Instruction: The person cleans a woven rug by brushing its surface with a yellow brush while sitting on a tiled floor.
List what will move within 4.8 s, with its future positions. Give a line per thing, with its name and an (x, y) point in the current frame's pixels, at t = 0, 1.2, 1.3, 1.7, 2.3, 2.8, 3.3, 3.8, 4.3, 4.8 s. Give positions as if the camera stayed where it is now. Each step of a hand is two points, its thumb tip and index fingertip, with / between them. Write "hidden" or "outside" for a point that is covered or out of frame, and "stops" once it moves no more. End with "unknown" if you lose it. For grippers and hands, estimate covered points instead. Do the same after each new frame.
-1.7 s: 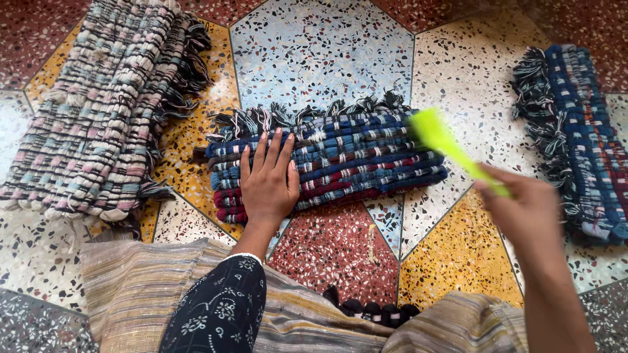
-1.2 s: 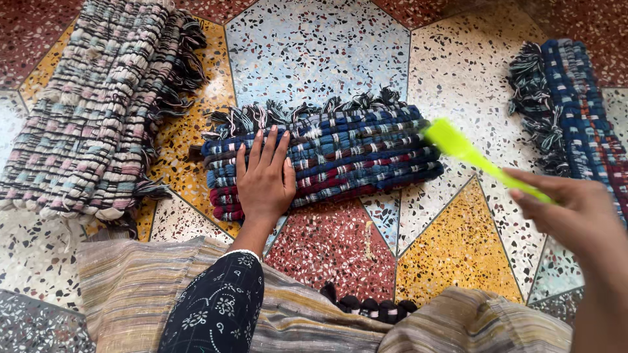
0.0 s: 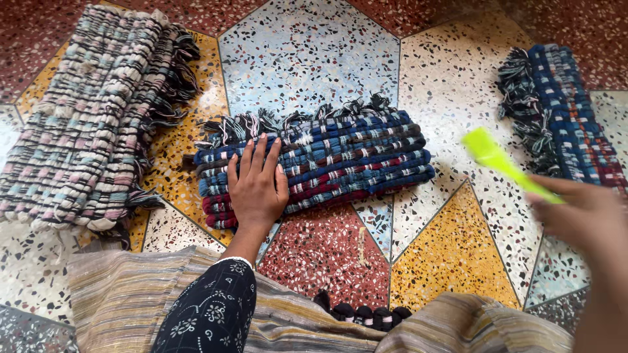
yellow-green scrub brush: (512, 172) (423, 161) stops
folded blue and maroon woven rug: (312, 163) (355, 184) (356, 183) (354, 183) (351, 178) (371, 176) (373, 175) (315, 153) (38, 99) (64, 123)
left hand: (277, 170)/(275, 141) (329, 208)/(290, 187) (329, 209)/(294, 186) (323, 198)/(300, 187) (320, 190)/(298, 170) (349, 200)/(329, 167) (359, 208)/(344, 164) (297, 182)/(290, 133) (27, 156)/(22, 112) (31, 167)/(26, 135)
right hand: (523, 203)/(524, 185) (365, 218)/(404, 185) (369, 219)/(407, 187) (368, 219)/(408, 187) (357, 223)/(411, 179) (377, 214)/(430, 157) (385, 212)/(429, 150) (321, 185)/(371, 130) (32, 138)/(101, 64) (40, 158)/(93, 86)

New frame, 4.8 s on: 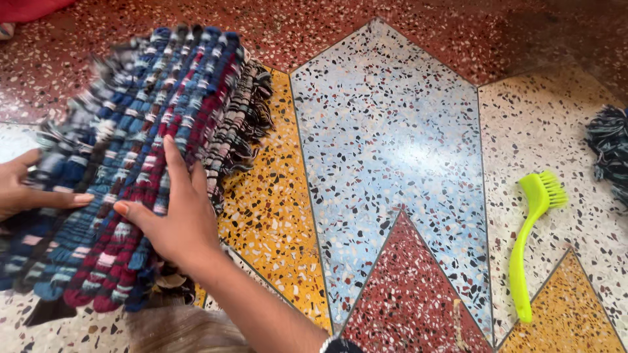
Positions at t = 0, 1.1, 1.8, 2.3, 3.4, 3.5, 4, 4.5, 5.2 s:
yellow-green scrub brush: (524, 235) (524, 235) (410, 216) (351, 192) (321, 169) (355, 171) (451, 231) (505, 222) (445, 225)
folded blue and maroon woven rug: (129, 165) (153, 153) stops
blue woven rug with maroon and orange stripes: (612, 152) outside (509, 211) (398, 217) (444, 212) stops
left hand: (83, 203)/(80, 168) (498, 243)/(468, 223) (391, 229)/(375, 234) (371, 219)/(350, 224) (317, 190)/(298, 182) (347, 192)/(342, 188) (385, 231)/(374, 214) (391, 250)/(342, 190) (391, 255)/(339, 192)
right hand: (115, 209)/(174, 134) (619, 245)/outside (476, 229)/(487, 212) (386, 251)/(386, 215) (564, 242)/(605, 218) (493, 238)/(505, 215) (455, 242)/(439, 231) (503, 252)/(507, 231) (448, 248)/(451, 231)

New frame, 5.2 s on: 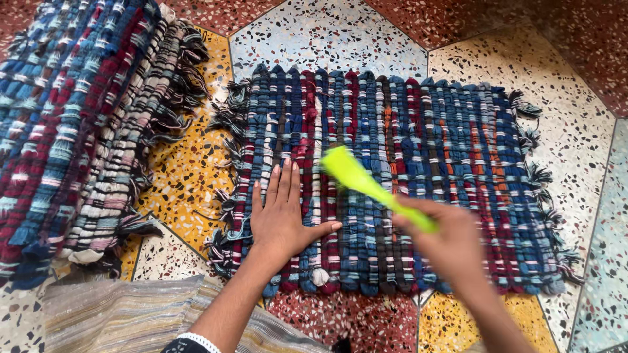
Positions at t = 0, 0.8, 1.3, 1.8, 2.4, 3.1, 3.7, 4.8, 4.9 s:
yellow-green scrub brush: (379, 194) (389, 177) (403, 175) (418, 181) (445, 183) (410, 200) (418, 229) (480, 217) (417, 250)
blue woven rug with maroon and orange stripes: (385, 180) (385, 180) (385, 180) (385, 180) (366, 172) (356, 163) stops
left hand: (341, 228)/(290, 166) (341, 224)/(307, 161) (338, 221)/(306, 163) (336, 221)/(305, 162) (328, 215)/(293, 159) (326, 227)/(282, 158) (322, 251)/(293, 162) (327, 250)/(297, 161) (326, 251)/(300, 161)
right hand: (394, 219)/(400, 202) (404, 211)/(405, 183) (414, 207)/(420, 183) (434, 211)/(438, 190) (458, 213)/(463, 192) (436, 233)/(433, 213) (454, 258)/(448, 242) (522, 251)/(510, 227) (465, 270)/(448, 247)

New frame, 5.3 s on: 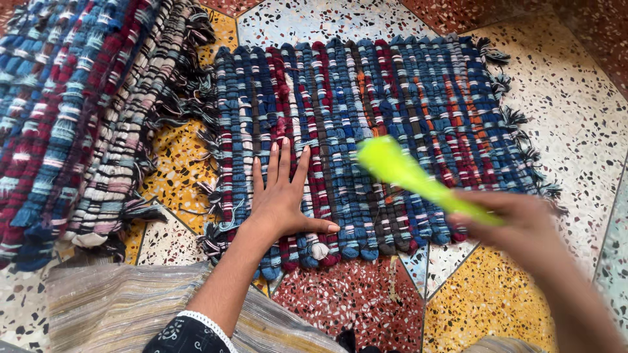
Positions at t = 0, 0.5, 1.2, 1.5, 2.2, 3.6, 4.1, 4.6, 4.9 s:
yellow-green scrub brush: (427, 188) (396, 186) (438, 178) (411, 179) (475, 151) (409, 173) (405, 171) (404, 177) (460, 152)
blue woven rug with maroon and orange stripes: (365, 147) (365, 147) (365, 147) (365, 147) (365, 147) (407, 185) (427, 199) stops
right hand: (456, 221)/(454, 196) (419, 223)/(419, 197) (464, 210)/(464, 189) (444, 211)/(446, 186) (484, 182)/(491, 162) (440, 202)/(439, 183) (434, 206)/(432, 185) (440, 204)/(440, 183) (471, 185)/(477, 163)

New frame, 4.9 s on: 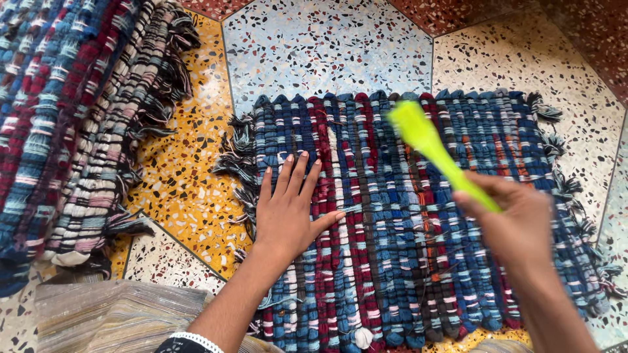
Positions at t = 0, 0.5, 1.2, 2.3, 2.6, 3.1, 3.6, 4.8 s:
yellow-green scrub brush: (444, 164) (417, 161) (451, 171) (457, 150) (432, 147) (386, 157) (429, 145) (425, 159)
left hand: (343, 215)/(315, 161) (343, 217)/(316, 162) (341, 218)/(314, 162) (343, 222)/(318, 165) (345, 228)/(326, 169) (351, 233)/(337, 174) (349, 232)/(335, 174) (343, 230)/(330, 170)
right hand: (455, 198)/(462, 176) (434, 201)/(438, 182) (475, 199)/(477, 183) (460, 186)/(468, 161) (441, 183)/(453, 164) (403, 203)/(407, 177) (444, 184)/(449, 159) (454, 192)/(450, 172)

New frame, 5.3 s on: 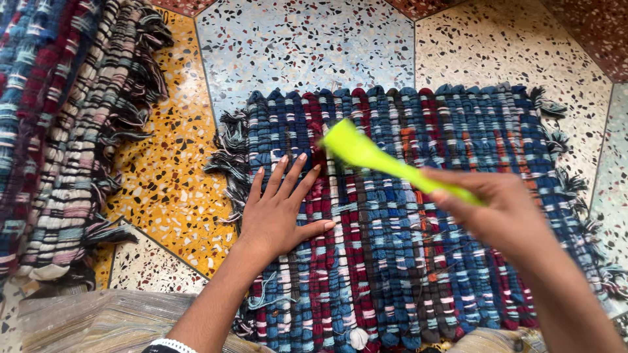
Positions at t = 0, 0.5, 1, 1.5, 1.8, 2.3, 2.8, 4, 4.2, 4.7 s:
yellow-green scrub brush: (398, 169) (401, 190) (426, 186) (468, 167) (399, 187) (416, 155) (492, 136) (394, 152) (311, 156) (322, 145)
left hand: (333, 227)/(316, 165) (329, 227)/(311, 167) (330, 227)/(313, 166) (331, 227)/(313, 166) (330, 227)/(312, 166) (334, 227)/(317, 166) (313, 177)/(252, 150) (308, 198)/(293, 155) stops
right hand: (444, 195)/(434, 182) (454, 208)/(445, 198) (468, 207)/(459, 196) (505, 194)/(495, 176) (445, 207)/(441, 195) (450, 187)/(447, 166) (495, 168)/(506, 146) (390, 181)/(397, 155) (327, 193)/(326, 165) (332, 177)/(334, 148)

